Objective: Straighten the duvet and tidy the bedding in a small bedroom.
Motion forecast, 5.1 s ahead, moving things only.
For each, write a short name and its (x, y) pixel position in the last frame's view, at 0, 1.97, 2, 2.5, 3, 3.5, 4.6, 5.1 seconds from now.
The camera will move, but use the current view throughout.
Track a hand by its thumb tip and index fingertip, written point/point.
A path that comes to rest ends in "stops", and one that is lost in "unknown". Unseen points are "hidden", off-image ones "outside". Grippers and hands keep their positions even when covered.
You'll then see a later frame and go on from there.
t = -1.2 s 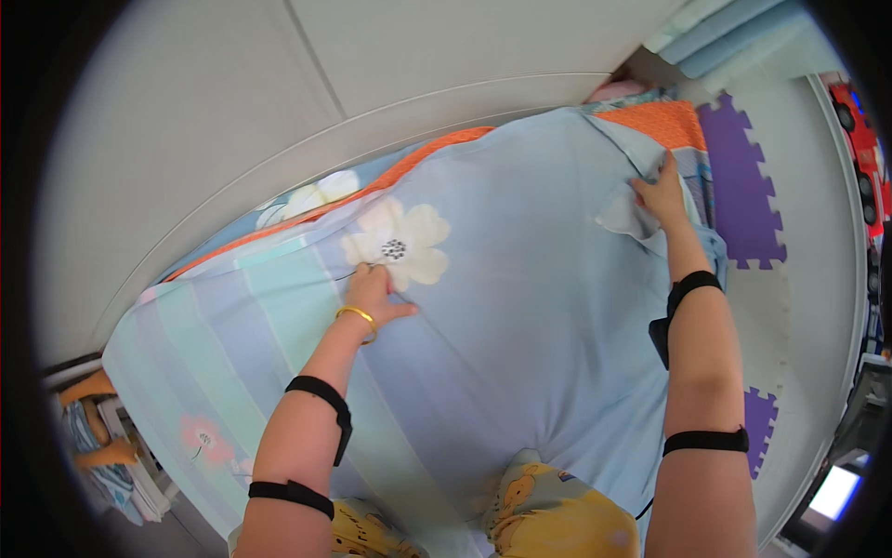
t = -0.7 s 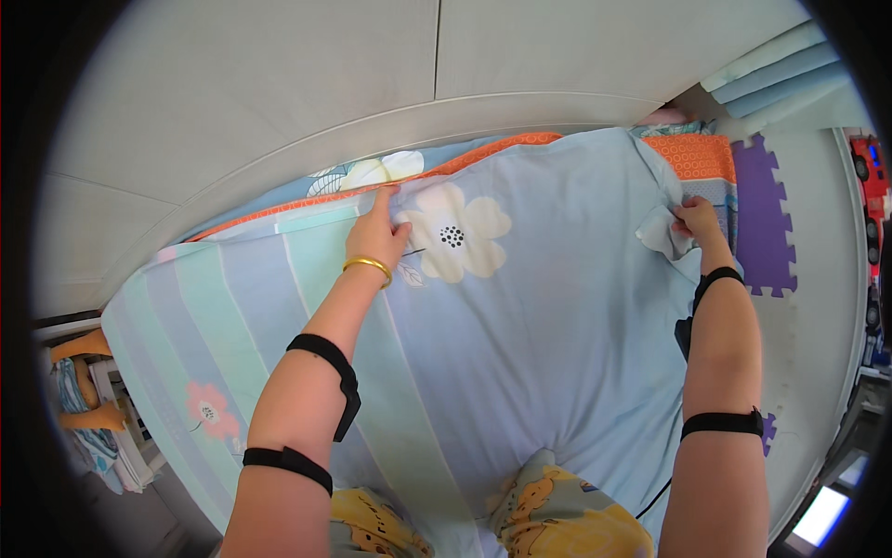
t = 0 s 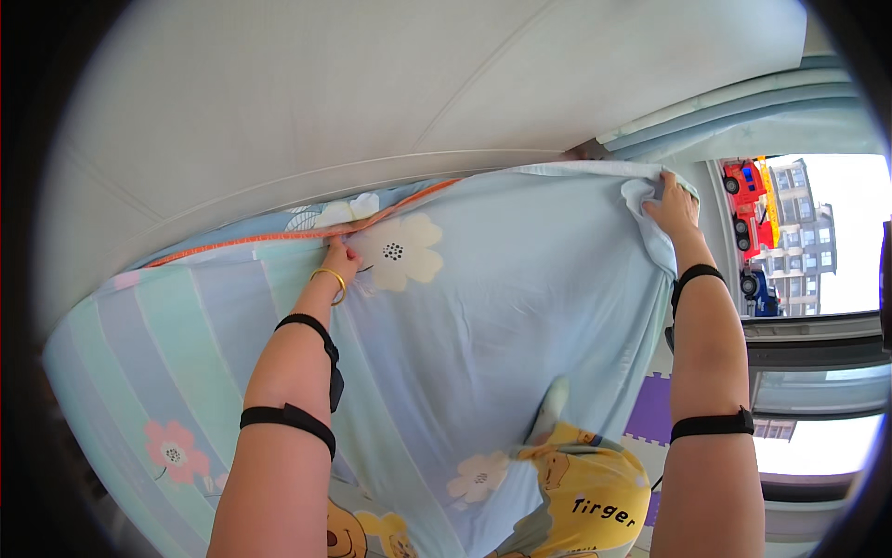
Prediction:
blue striped floral bed sheet: (418, 377) (435, 336) (433, 336) (409, 354) (356, 379) (256, 430) (456, 334) (461, 340)
left hand: (358, 258)/(342, 235) (375, 227)/(356, 207) (376, 228)/(357, 207) (323, 242)/(296, 222) (251, 306)/(205, 285) (257, 307)/(215, 306) (299, 283)/(266, 282) (514, 269)/(504, 243)
right hand: (645, 205)/(662, 175) (525, 194)/(529, 179) (524, 194)/(528, 180) (547, 175)/(546, 172) (338, 255)/(318, 237) (213, 276)/(197, 244) (587, 253)/(612, 230) (570, 227)/(586, 217)

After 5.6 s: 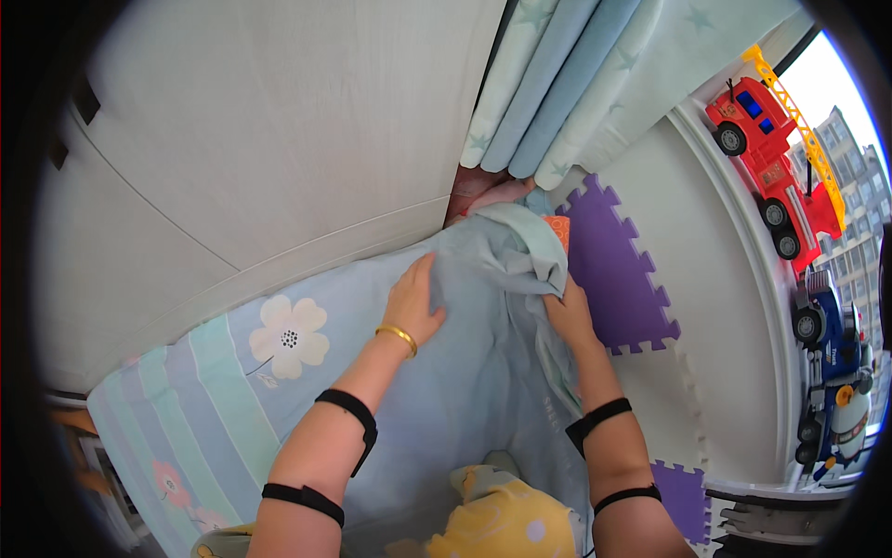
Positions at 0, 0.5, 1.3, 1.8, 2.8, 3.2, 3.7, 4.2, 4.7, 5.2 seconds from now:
blue striped floral bed sheet: (411, 425) (416, 423) (447, 382) (454, 366) (437, 424) (420, 441) (411, 453) (397, 445) (429, 434) (413, 450)
left hand: (444, 305)/(435, 255) (488, 267)/(518, 236) (491, 221)/(502, 202) (517, 253)/(505, 204) (443, 379)/(468, 352) (441, 387)/(470, 357) (438, 405)/(458, 390) (417, 388)/(439, 364) (443, 322)/(451, 285) (460, 343)/(458, 292)
right hand: (544, 287)/(551, 265) (537, 338)/(532, 316) (597, 278)/(589, 283) (637, 299)/(624, 298) (638, 274)/(637, 242) (521, 353)/(517, 308) (517, 316)/(512, 286) (611, 360)/(607, 351) (633, 427)/(643, 412) (610, 370)/(607, 366)

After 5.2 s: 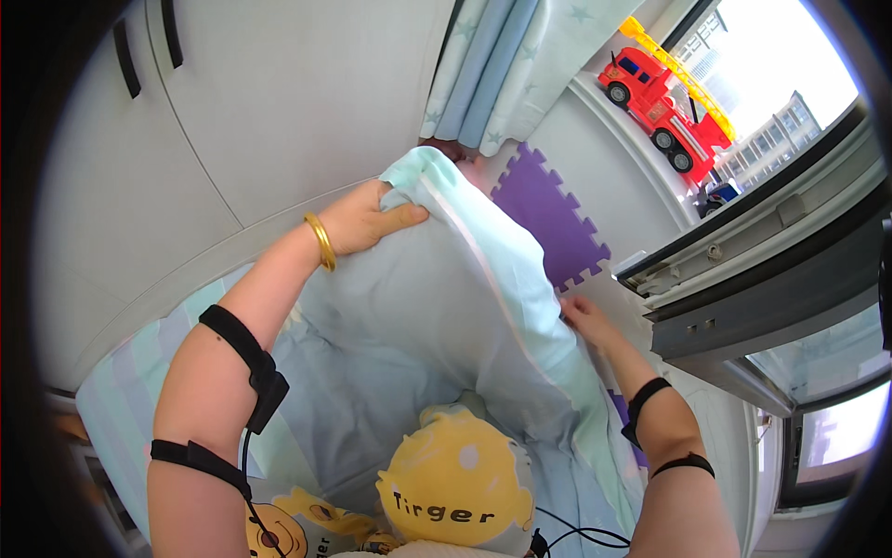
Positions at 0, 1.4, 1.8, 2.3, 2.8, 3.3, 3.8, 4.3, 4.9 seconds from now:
blue striped floral bed sheet: (397, 363) (366, 370) (353, 370) (365, 370) (334, 424) (334, 424) (359, 422) (401, 475) (401, 475)
left hand: (432, 214)/(429, 198) (360, 298)/(352, 281) (351, 348)/(338, 319) (355, 359)/(333, 316) (343, 362)/(327, 318) (353, 407)/(326, 389) (347, 413)/(318, 388) (307, 509)/(306, 493) outside/(201, 557)
right hand: (564, 301)/(562, 303) (522, 185)/(512, 189) (499, 195)/(509, 178) (479, 212)/(481, 188) (480, 289)/(478, 272) (525, 385)/(534, 376) (486, 401)/(503, 386) (564, 515)/(566, 516) outside

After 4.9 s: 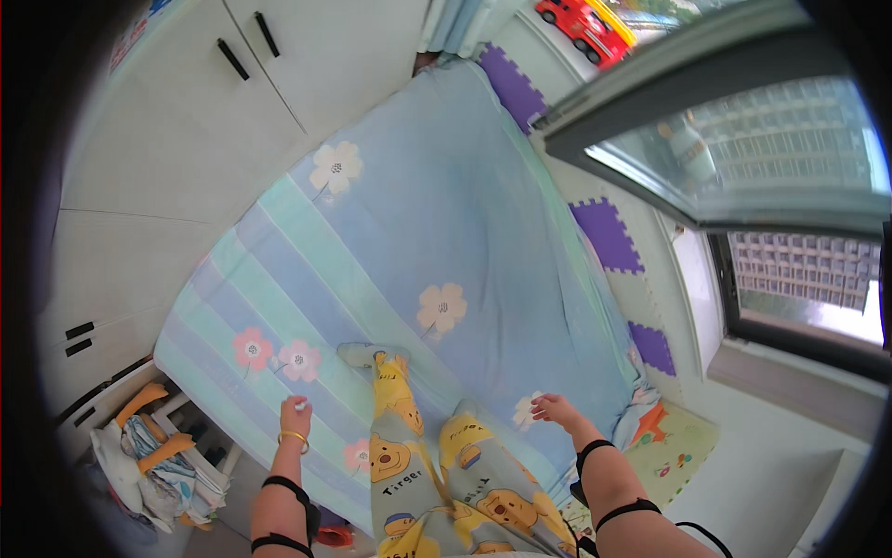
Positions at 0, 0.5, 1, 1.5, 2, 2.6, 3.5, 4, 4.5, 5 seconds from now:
blue striped floral bed sheet: (411, 286) (411, 286) (411, 286) (411, 286) (411, 286) (411, 286) (609, 377) (639, 385) (656, 397) (663, 403)
orange-edged blanket: hidden hidden (644, 419) (644, 419) (644, 419) (644, 419) (632, 412) (645, 409) (645, 402) (627, 397)
left hand: (310, 406)/(303, 398) (388, 467)/(381, 456) (399, 477)/(394, 467) (484, 467)/(482, 459) (583, 475)/(579, 465) (616, 426)/(605, 416) (638, 397)/(633, 402) (663, 389)/(657, 390) (677, 391)/(668, 395) (677, 400)/(668, 404)
right hand: (537, 401)/(532, 404) (575, 476)/(570, 478) (531, 525)/(526, 524) (561, 518)/(557, 519) (623, 469)/(622, 467) (638, 428)/(636, 429) (634, 400)/(633, 398) (639, 410)/(643, 405) (640, 400)/(649, 401) (631, 388)/(632, 387)

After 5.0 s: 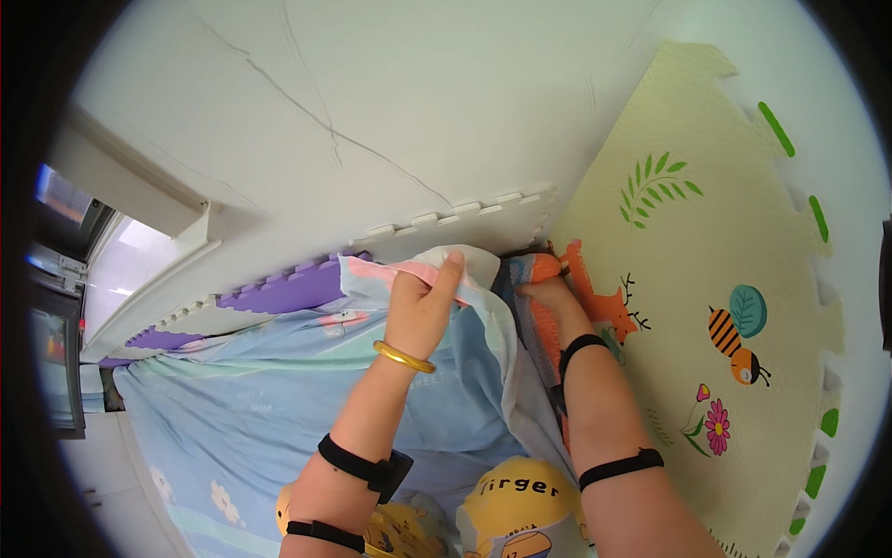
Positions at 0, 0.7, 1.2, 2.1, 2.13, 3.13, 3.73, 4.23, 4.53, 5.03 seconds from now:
blue striped floral bed sheet: (293, 412) (226, 450) (260, 460) (237, 446) (239, 445) (232, 440) (497, 470) (505, 457) (491, 458) (469, 480)
orange-edged blanket: (537, 300) (599, 453) hidden hidden hidden hidden hidden hidden hidden hidden
left hand: (458, 254)/(459, 297) (650, 138)/(585, 188) (654, 293)/(638, 289) (321, 335)/(319, 317) (323, 334)/(322, 320) (414, 393)/(415, 386) (496, 460)/(509, 453) (502, 439)/(515, 430) (513, 419)/(525, 408) (525, 461)/(534, 447)
right hand: (517, 287)/(532, 273) (572, 369)/(575, 349) (598, 453)/(601, 421) (600, 387)/(610, 369) (601, 386)/(610, 368) (609, 384)/(617, 371) (663, 443)/(655, 427) (722, 398)/(711, 389) (743, 418)/(747, 415) (468, 318)/(478, 306)

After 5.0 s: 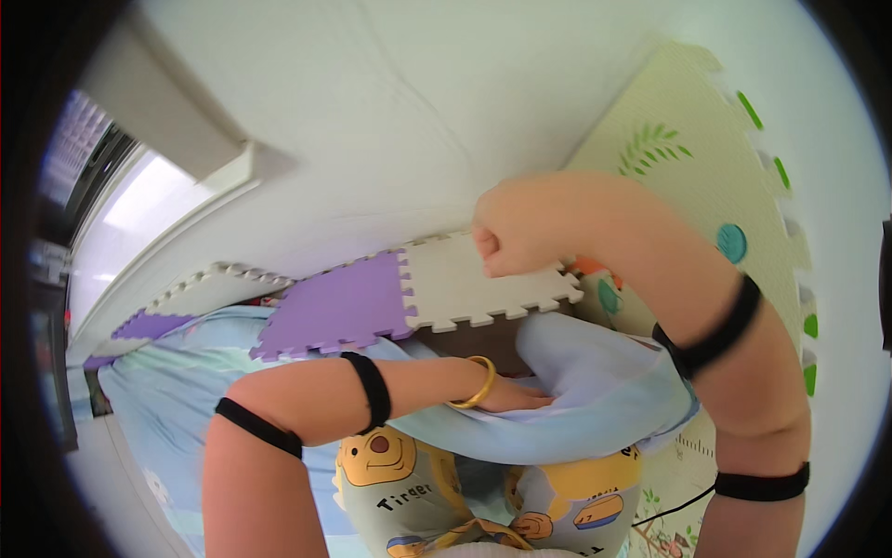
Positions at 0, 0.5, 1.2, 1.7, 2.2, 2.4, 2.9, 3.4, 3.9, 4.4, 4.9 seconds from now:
blue striped floral bed sheet: (502, 432) (281, 420) (293, 421) (297, 435) (316, 407) (304, 398) (314, 435) (284, 442) (255, 445) (244, 442) (269, 414)
purple and white foam mat: (397, 293) (389, 279) (390, 219) (369, 219) (397, 220) stops
left hand: (558, 404)/(556, 395) (570, 354)/(549, 358) (482, 268)/(475, 281) (471, 289)/(475, 268) (458, 292)/(457, 281) (407, 294)/(401, 264) (279, 444)/(270, 426) (306, 534)/(299, 529) (280, 455)/(267, 456) (272, 446)/(256, 442) (279, 417)/(257, 404)
right hand: (519, 265)/(523, 256) (444, 327)/(422, 300) (413, 219)/(400, 210) (290, 285)/(267, 267) (468, 295)/(479, 275) (502, 295)/(504, 266) (509, 282)/(504, 267) (480, 250)/(481, 229) (320, 393)/(317, 368) (320, 351)/(317, 344) (309, 341)/(312, 334)

